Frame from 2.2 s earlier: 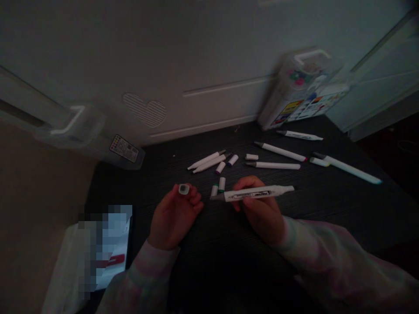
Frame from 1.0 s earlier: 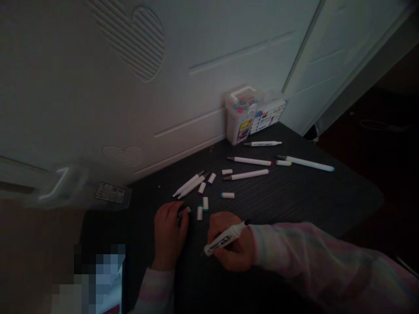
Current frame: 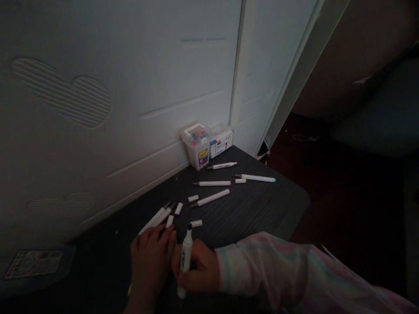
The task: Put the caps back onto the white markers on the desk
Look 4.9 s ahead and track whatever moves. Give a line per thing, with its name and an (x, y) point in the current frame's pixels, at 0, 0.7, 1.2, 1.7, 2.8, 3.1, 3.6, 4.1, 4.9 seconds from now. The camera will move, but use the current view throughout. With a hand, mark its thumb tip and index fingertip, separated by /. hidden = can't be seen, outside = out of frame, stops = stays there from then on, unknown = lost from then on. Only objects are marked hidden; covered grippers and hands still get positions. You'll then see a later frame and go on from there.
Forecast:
white dual-tip marker (purple): (185, 260) (188, 239) (183, 222) (184, 223) (186, 228) (178, 232) (177, 234) (168, 235) (147, 252)
white cap with purple end: (170, 222) (136, 264) (164, 265) (169, 263) (173, 259) (166, 261) (166, 263) (167, 267) hidden
left hand: (168, 237)/(172, 229) (127, 276)/(132, 258) (155, 269)/(159, 260) (160, 270)/(165, 261) (165, 273)/(171, 259) (165, 274)/(161, 261) (165, 276)/(154, 264) (169, 269)/(168, 253) (152, 275)/(150, 261)
right hand: (175, 286)/(181, 283) (179, 247)/(182, 249) (179, 217)/(180, 225) (176, 225)/(179, 231) (172, 241)/(177, 245) (167, 242)/(169, 235) (172, 248)/(168, 239) (164, 259)/(157, 251) (189, 204)/(187, 201)

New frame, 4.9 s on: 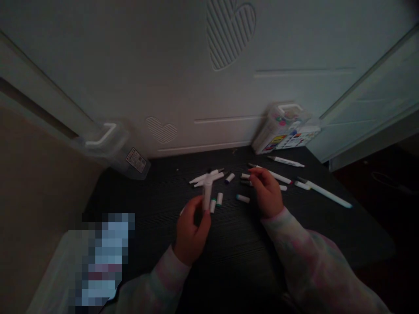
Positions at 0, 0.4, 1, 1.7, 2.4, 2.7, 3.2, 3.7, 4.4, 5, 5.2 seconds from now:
white dual-tip marker (purple): (208, 192) (230, 205) (231, 215) (199, 187) (187, 181) (203, 188) (204, 191) (204, 193) (204, 193) (203, 193) (199, 196)
white dual-tip marker: (287, 162) (287, 162) (287, 162) (287, 162) (287, 162) (287, 162) (287, 162) (287, 162) (287, 162) (287, 162) (279, 159)
left hand: (208, 210)/(208, 200) (210, 216)/(218, 206) (212, 219)/(219, 212) (193, 201)/(193, 193) (178, 195)/(178, 187) (191, 199)/(193, 191) (189, 199)/(192, 191) (191, 197)/(192, 192) (191, 197)/(190, 191) (186, 196)/(187, 189) (177, 194)/(178, 188)
right hand: (251, 175)/(248, 172) (273, 167)/(272, 163) (292, 162)/(292, 160) (259, 171)/(254, 169) (249, 176)/(245, 174) (250, 176)/(247, 173) (251, 175)/(247, 173) (251, 175)/(247, 171) (252, 174)/(248, 170) (284, 161)/(279, 156) (284, 162)/(276, 160)

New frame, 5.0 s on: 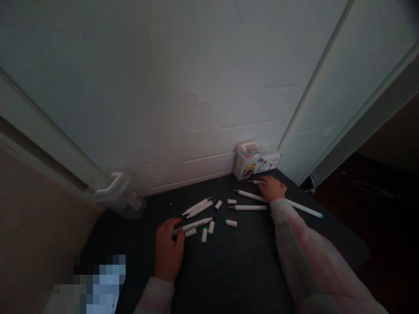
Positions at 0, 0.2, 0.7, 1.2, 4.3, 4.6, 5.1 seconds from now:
white dual-tip marker: (259, 182) (257, 184) (258, 189) (232, 197) (266, 243) (225, 238) (191, 248)
left hand: (180, 229)/(181, 222) (172, 228)/(173, 222) (168, 228)/(170, 222) (172, 228)/(174, 223) (181, 228)/(180, 225) (197, 240)/(198, 236) (209, 243)/(213, 239)
right hand: (261, 184)/(257, 180) (262, 185)/(257, 184) (265, 187)/(259, 187) (241, 192)/(239, 184) (254, 235)/(256, 245) (222, 232)/(222, 234) (203, 235)/(189, 244)

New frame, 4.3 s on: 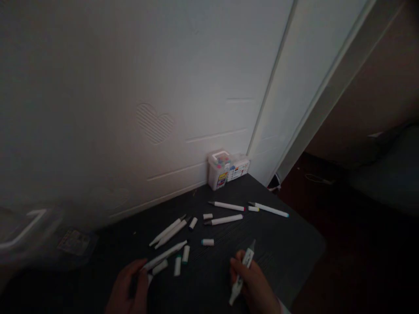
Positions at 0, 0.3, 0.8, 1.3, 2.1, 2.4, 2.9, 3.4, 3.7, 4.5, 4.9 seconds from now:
white dual-tip marker (purple): (167, 254) (163, 261) stops
white dual-tip marker: (242, 273) (211, 275) (179, 296) (148, 286) (112, 286) (130, 280) (142, 284) (187, 307) (192, 295) (202, 272) (198, 277)
white dual-tip marker (green): (167, 230) (167, 230) (167, 230) (165, 236) (156, 206) (168, 241) (175, 269) (176, 290) (190, 271) (220, 216) (228, 234)
white dual-tip marker: (172, 234) (172, 234) (172, 234) (168, 242) (155, 215) (153, 265) outside hidden hidden (231, 233) (231, 245)
white cap with purple end: (151, 264) (142, 276) stops
left hand: (145, 269)/(146, 264) (165, 284)/(168, 276) (180, 285)/(187, 274) (139, 276)/(146, 279) (92, 285)/(103, 284) (115, 275)/(125, 274) (137, 270)/(143, 278) (186, 300)/(186, 302) (195, 292)/(205, 289) (196, 295)/(198, 274) outside/(193, 294)
right hand: (232, 257)/(236, 265) (195, 265)/(196, 266) (171, 278)/(155, 292) (177, 237)/(171, 232) (136, 222)/(147, 227) (150, 237)/(154, 250) (154, 281)/(160, 290) outside outside (217, 241)/(223, 242) (232, 240)/(233, 235)

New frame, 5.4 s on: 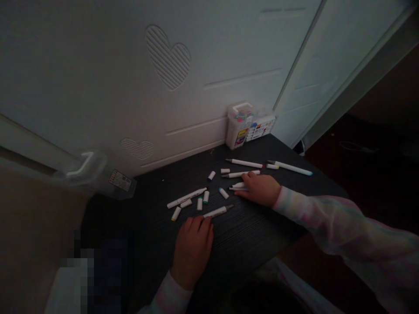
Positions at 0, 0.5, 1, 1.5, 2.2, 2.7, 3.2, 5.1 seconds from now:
white dual-tip marker (green): (241, 185) (241, 183) (245, 178) (259, 181) (223, 127) (261, 137) (250, 136) (220, 139)
white cap with green end: (200, 203) (200, 203) (200, 199) (141, 219) (145, 163) (162, 165) (166, 166) (202, 183)
left hand: (210, 228)/(212, 220) (200, 208)/(201, 205) (198, 207)/(196, 197) (140, 223)/(130, 218) (120, 160)/(127, 151) (145, 156)/(155, 148) (148, 158)/(150, 151) (203, 173)/(211, 182)
right hand: (236, 192)/(243, 181) (240, 188)/(245, 184) (250, 184)/(251, 179) (255, 193)/(256, 187) (244, 102)/(226, 103) (274, 139)/(263, 124) (257, 143)/(247, 127) (208, 126)/(209, 147)

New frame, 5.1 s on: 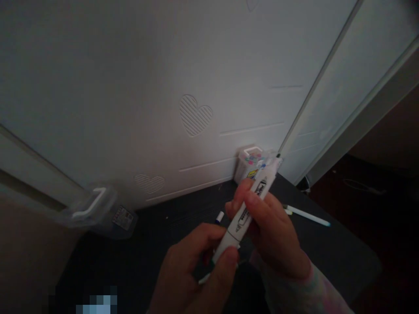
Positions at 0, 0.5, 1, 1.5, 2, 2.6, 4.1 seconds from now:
white dual-tip marker (green): (251, 205) (202, 195) (180, 214) (283, 150) (279, 153) (276, 158) hidden
white cap with green end: (226, 248) (202, 247) (224, 221) hidden hidden hidden hidden
white cap with green end: (215, 248) (215, 248) (215, 248) hidden hidden hidden (158, 226)
left hand: (234, 246)/(241, 253) (210, 223)/(211, 216) (206, 216)/(202, 220) (220, 237)/(216, 245) (219, 249)/(217, 245) (214, 244)/(220, 248) (154, 233)/(152, 221)
right hand: (243, 195)/(239, 211) (224, 202)/(216, 203) (210, 232)/(208, 217) (316, 161)/(322, 172) (318, 162)/(318, 175) (314, 165)/(313, 174) unknown

